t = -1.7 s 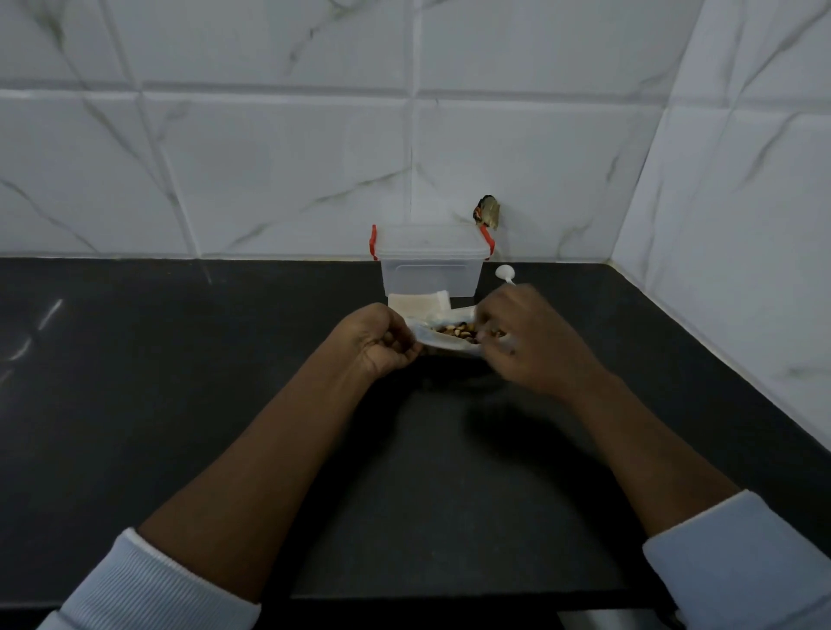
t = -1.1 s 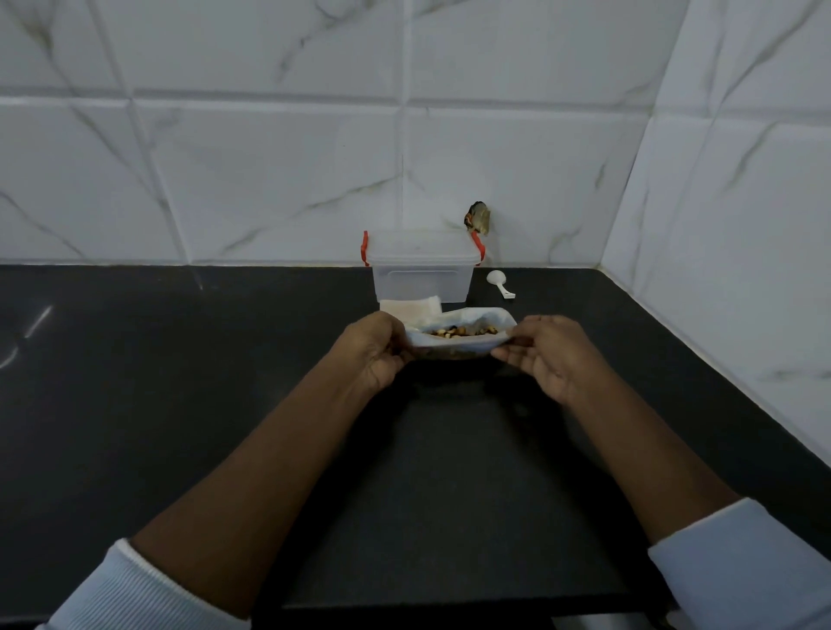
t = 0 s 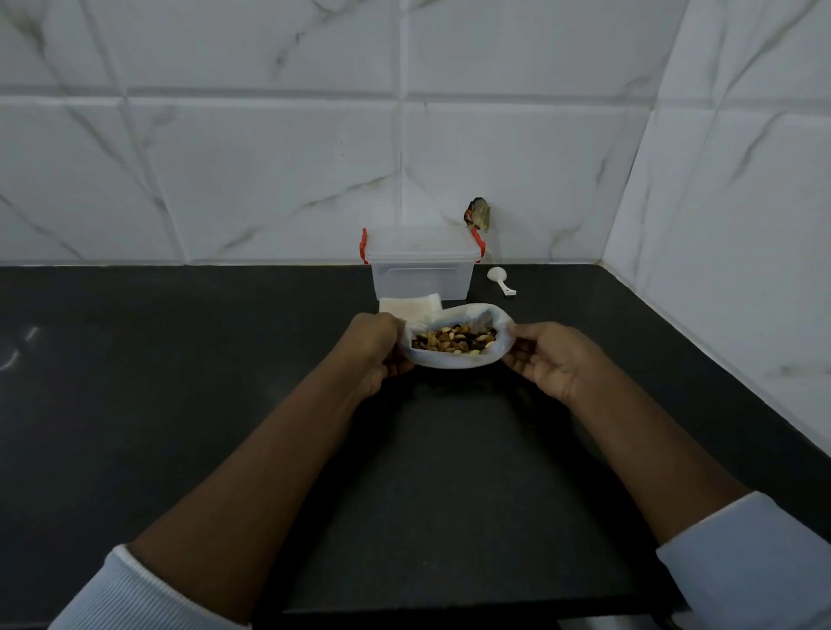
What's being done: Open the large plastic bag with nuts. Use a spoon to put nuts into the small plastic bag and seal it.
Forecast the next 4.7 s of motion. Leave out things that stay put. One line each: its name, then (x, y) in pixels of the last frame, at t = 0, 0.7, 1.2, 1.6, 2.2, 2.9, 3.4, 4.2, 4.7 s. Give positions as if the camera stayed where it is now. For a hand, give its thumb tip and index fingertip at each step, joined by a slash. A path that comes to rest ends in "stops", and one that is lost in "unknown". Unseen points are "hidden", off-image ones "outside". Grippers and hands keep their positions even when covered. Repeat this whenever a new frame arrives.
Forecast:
large plastic bag of nuts: (456, 338) (463, 343) (463, 346) (460, 347) (461, 352) (475, 351) (491, 348) (502, 342) (504, 343)
left hand: (402, 344)/(411, 331) (405, 328)/(409, 331) (422, 321)/(407, 324) (425, 317)/(416, 326) (445, 335)/(438, 343) (443, 338)/(441, 348) (463, 341)/(464, 346) (470, 318)/(468, 328) (467, 326)/(468, 327)
right hand: (504, 330)/(497, 331) (512, 301)/(513, 330) (495, 315)/(496, 326) (489, 316)/(483, 316) (484, 302)/(475, 308) (502, 335)/(503, 307) (513, 323)/(513, 303) (506, 283)/(509, 283) (538, 259)/(538, 276)

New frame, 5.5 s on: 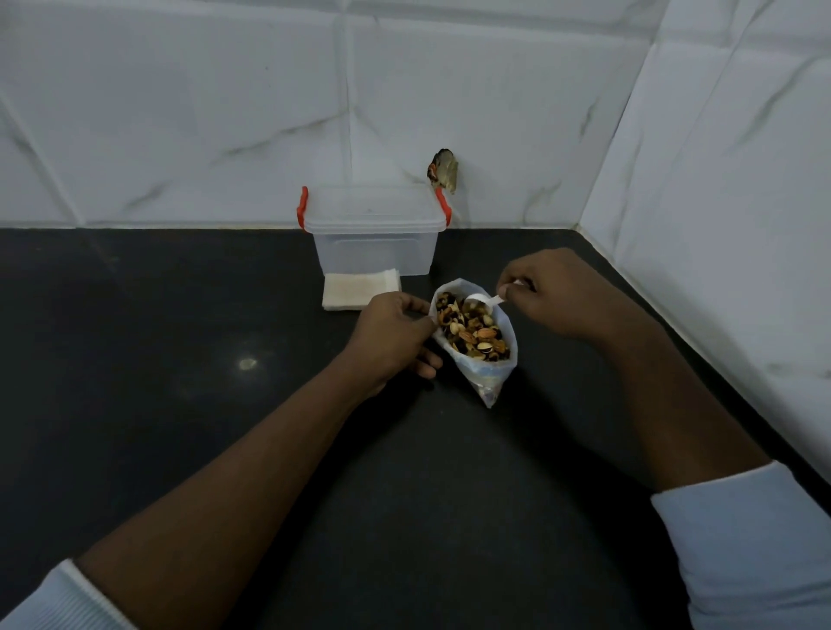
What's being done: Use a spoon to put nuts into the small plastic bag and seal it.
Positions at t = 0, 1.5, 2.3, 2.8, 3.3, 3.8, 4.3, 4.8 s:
large plastic bag of nuts: (475, 338) (483, 393) stops
small white plastic spoon: (488, 301) (520, 346) stops
small clear zip bag: hidden (380, 291) (432, 271) (422, 289) (418, 312) (432, 307) stops
left hand: (436, 316)/(437, 314) (359, 290)/(363, 287) (398, 240)/(418, 239) (398, 251)/(393, 241) (425, 280)/(420, 270) (423, 287)/(426, 271) (435, 289)/(431, 270) (463, 339)/(442, 256)
right hand: (510, 284)/(498, 294) (476, 277)/(476, 257) (457, 260)/(446, 259) (460, 281)/(456, 279) (440, 288)/(428, 276) (461, 284)/(446, 279) (453, 288)/(437, 286) (450, 293)/(437, 281)

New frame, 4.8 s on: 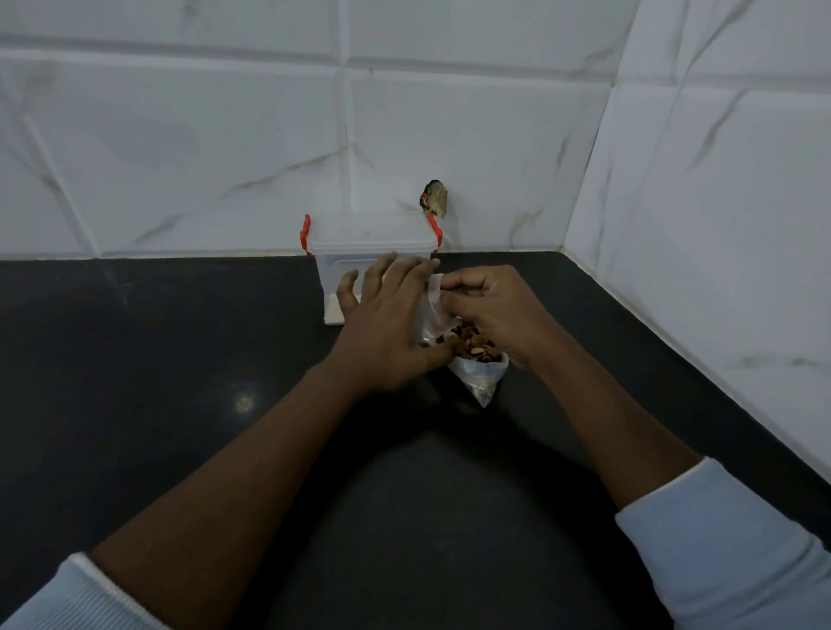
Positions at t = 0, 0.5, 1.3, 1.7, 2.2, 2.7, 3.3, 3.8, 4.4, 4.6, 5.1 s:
small white plastic spoon: (492, 297) (492, 297) (492, 297) (492, 297) (492, 297) (492, 297) (492, 297) (484, 294) (419, 282) (411, 289) (454, 299)
small clear zip bag: (431, 312) (427, 307) (423, 281) (424, 281) (411, 288) (421, 282) (422, 306) (419, 312) (413, 308) stops
left hand: (456, 339)/(434, 266) (453, 328)/(430, 271) (400, 288)/(395, 271) (388, 271)/(393, 271) (376, 273)/(380, 269) (397, 263)/(371, 232) (444, 313)/(426, 287) (452, 325)/(436, 299) (438, 311)/(420, 292) (441, 310)/(421, 294) (432, 318)/(423, 293)
right hand: (442, 299)/(430, 289) (446, 302)/(427, 290) (448, 291)/(445, 274) (450, 289)/(449, 277) (432, 296)/(437, 285) (438, 292)/(450, 285) (490, 269)/(483, 256) (523, 290)/(515, 294) (477, 289)/(468, 281) (474, 311)/(463, 299) (491, 311)/(484, 312)

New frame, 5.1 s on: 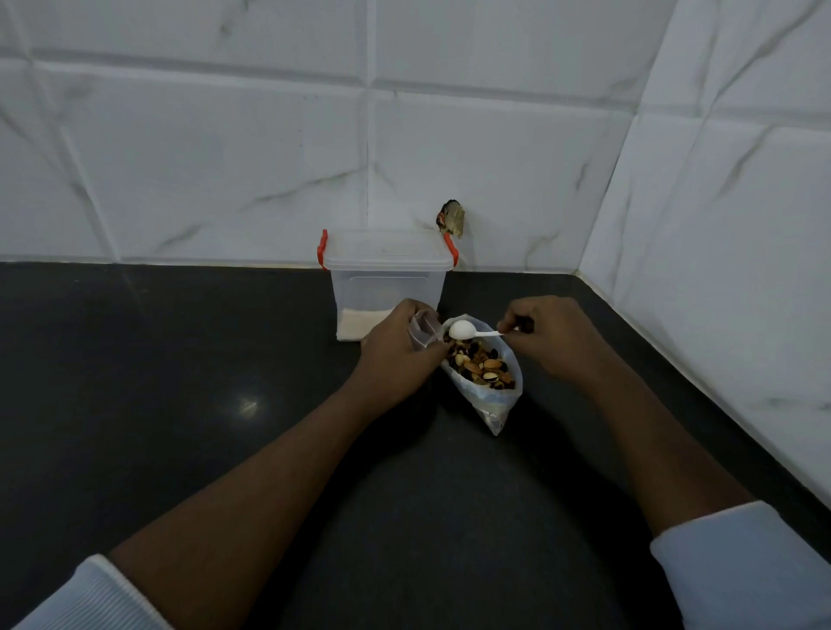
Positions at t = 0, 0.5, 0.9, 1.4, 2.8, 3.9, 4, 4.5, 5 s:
small white plastic spoon: (475, 333) (498, 336) (493, 335) (493, 339) (473, 302) (499, 335) (500, 336) (499, 333) (449, 323)
right hand: (505, 335)/(498, 336) (522, 317)/(516, 323) (527, 337)/(516, 339) (518, 326)/(511, 329) (511, 309)/(501, 298) (529, 323)/(517, 326) (530, 330)/(519, 330) (530, 331)/(518, 328) (493, 323)/(481, 315)

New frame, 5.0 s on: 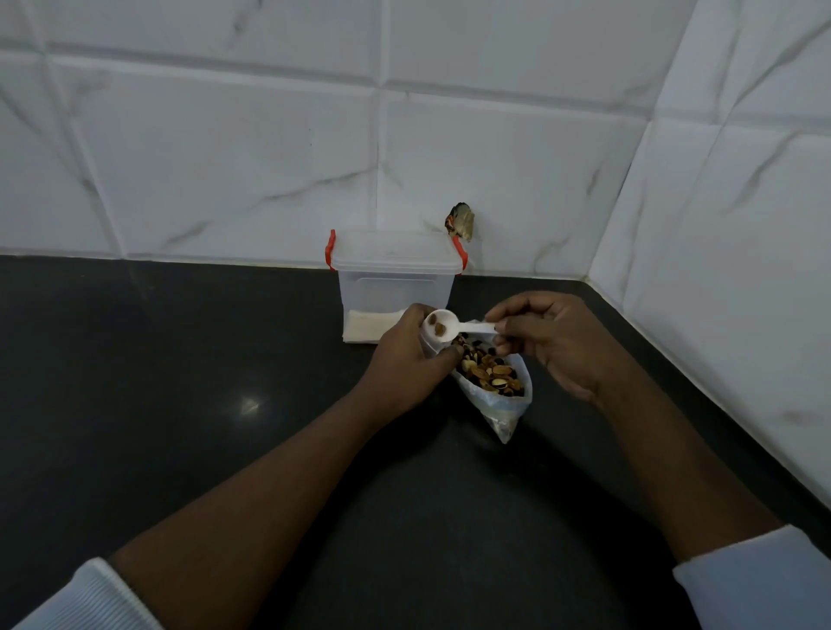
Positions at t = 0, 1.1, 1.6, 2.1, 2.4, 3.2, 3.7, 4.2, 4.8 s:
small white plastic spoon: (460, 327) (500, 341) (502, 341) (468, 320) (465, 324) (499, 344) (503, 345) (503, 324) (459, 331)
right hand: (504, 328)/(492, 320) (527, 331)/(514, 332) (529, 341)/(520, 340) (508, 325)/(496, 317) (502, 332)/(489, 317) (523, 336)/(509, 341) (527, 336)/(514, 339) (535, 324)/(518, 322) (497, 339)/(477, 327)

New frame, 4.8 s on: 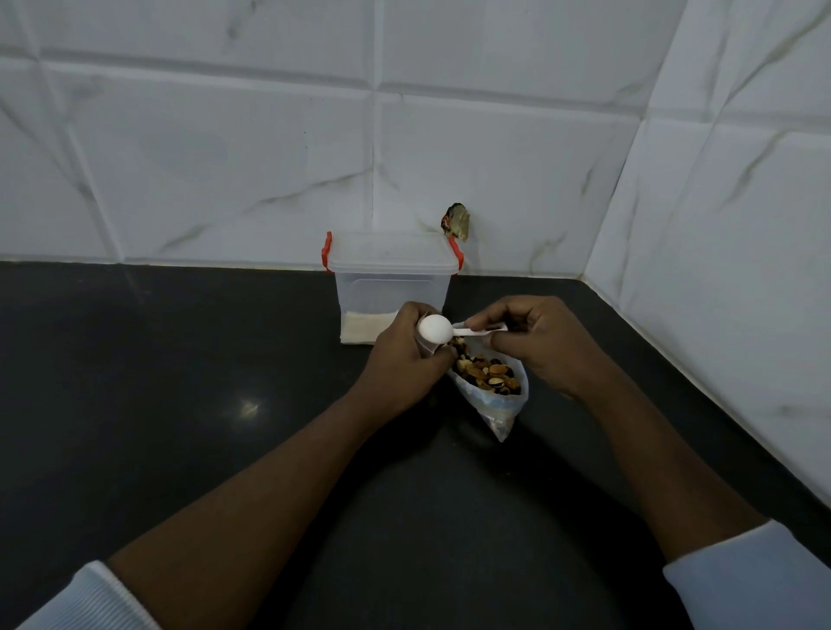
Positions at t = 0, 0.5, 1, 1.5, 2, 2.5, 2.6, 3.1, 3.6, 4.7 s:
small white plastic spoon: (454, 331) (492, 343) (497, 341) (497, 344) (496, 320) (447, 334) (456, 326) (487, 346) (537, 352) hidden
small clear zip bag: (428, 340) (429, 334) (429, 335) (431, 335) (431, 336) (426, 342) (428, 340) (426, 347) (404, 358) (417, 347)
left hand: (451, 350)/(439, 316) (450, 343)/(440, 314) (450, 343)/(440, 313) (450, 345)/(443, 314) (452, 346)/(441, 313) (453, 348)/(440, 320) (453, 349)/(439, 318) (437, 297)/(426, 310) (364, 259)/(396, 281) (431, 374)/(428, 341)
right hand: (493, 339)/(473, 327) (514, 341)/(498, 340) (518, 335)/(504, 338) (517, 332)/(504, 336) (531, 316)/(513, 316) (485, 340)/(462, 330) (493, 331)/(472, 317) (501, 329)/(485, 332) (430, 355)/(420, 353) (447, 331)/(440, 328)

